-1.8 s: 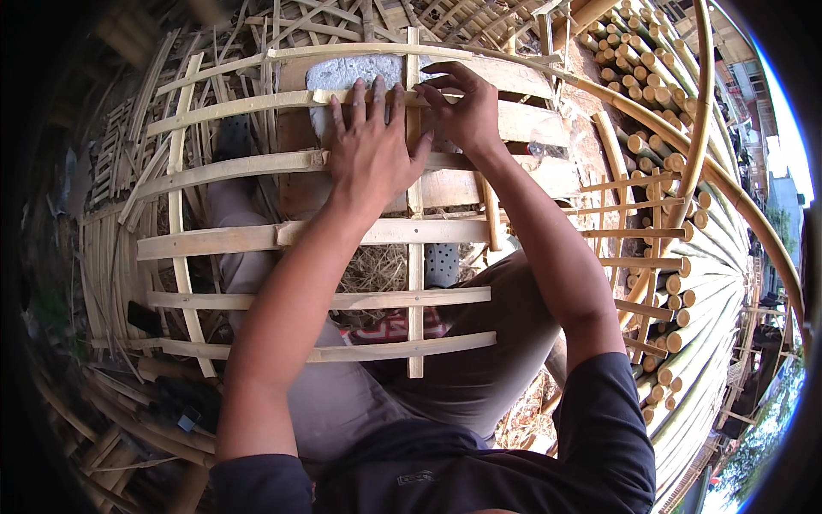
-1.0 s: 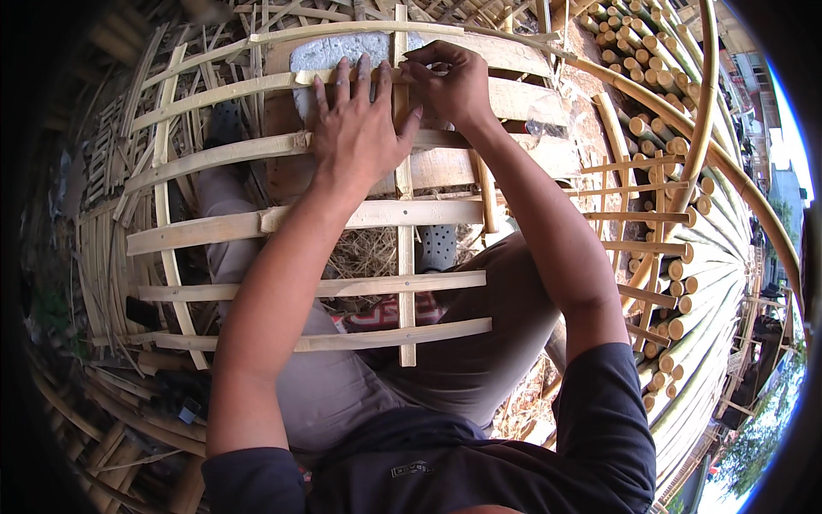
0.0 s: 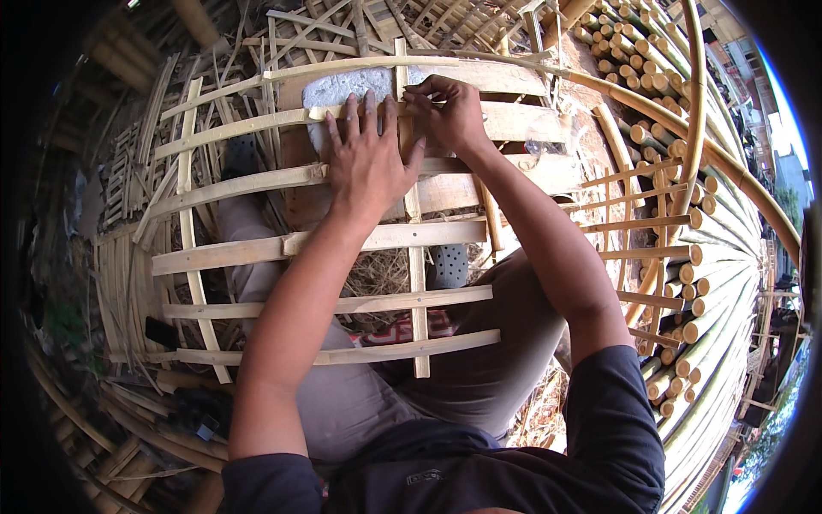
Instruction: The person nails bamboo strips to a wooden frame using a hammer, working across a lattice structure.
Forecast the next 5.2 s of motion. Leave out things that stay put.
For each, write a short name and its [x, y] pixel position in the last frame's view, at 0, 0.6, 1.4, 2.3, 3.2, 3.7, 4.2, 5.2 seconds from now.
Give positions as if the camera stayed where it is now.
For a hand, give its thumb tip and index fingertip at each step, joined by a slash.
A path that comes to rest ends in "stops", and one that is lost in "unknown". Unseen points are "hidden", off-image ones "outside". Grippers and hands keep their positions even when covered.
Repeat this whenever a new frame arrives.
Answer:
wooden-handled hammer: [489, 208] [489, 208] [489, 208] [489, 208] [489, 208] [498, 155] [498, 96] [459, 109]
bamboo strip lattice: [302, 242] [286, 238] [332, 238] [336, 240] [340, 237] [344, 235] stops
left hand: [416, 140]/[385, 96] [405, 113]/[402, 84] [401, 95]/[392, 81] [408, 100]/[402, 95] [403, 98]/[396, 98] [404, 100]/[396, 97] stops
right hand: [409, 98]/[411, 96] [415, 100]/[413, 96] [410, 97]/[411, 83] [425, 96]/[415, 74] [476, 163]/[492, 168] [487, 150]/[492, 160] [507, 118]/[513, 118] [480, 133]/[482, 119]

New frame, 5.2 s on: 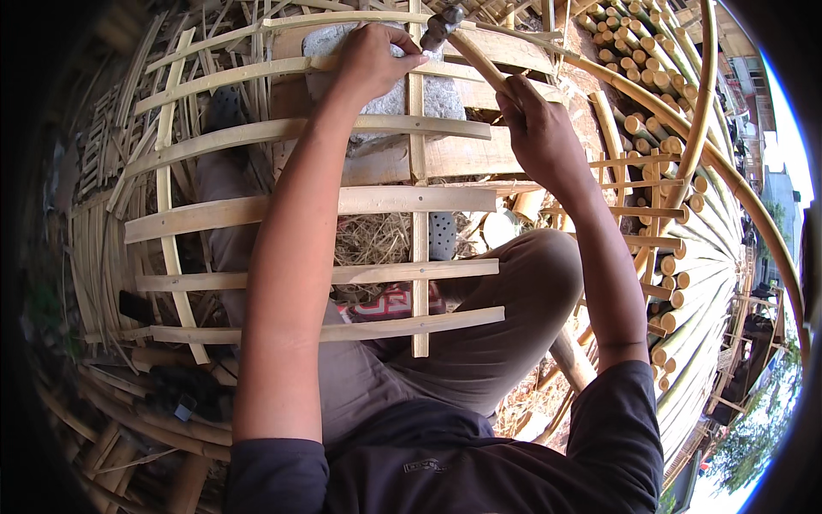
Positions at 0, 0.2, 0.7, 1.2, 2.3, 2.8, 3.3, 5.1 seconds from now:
wooden-handled hammer: [488, 72] [492, 68] [505, 64] [495, 73] [513, 83] [504, 73] stops
bamboo strip lattice: [340, 200] [343, 199] [343, 199] [343, 202] [333, 198] [328, 199] [291, 197] [295, 201]
left hand: [423, 60]/[407, 57] [427, 61]/[412, 56] [426, 60]/[413, 56] [426, 61]/[411, 56] [419, 62]/[407, 60] [437, 36]/[413, 33] [463, 108]/[438, 58] [469, 108]/[436, 56]
right hand: [502, 101]/[504, 87] [507, 104]/[512, 93] [515, 97]/[519, 92] [504, 108]/[512, 104] [475, 67]/[495, 90] [465, 67]/[482, 89] stops

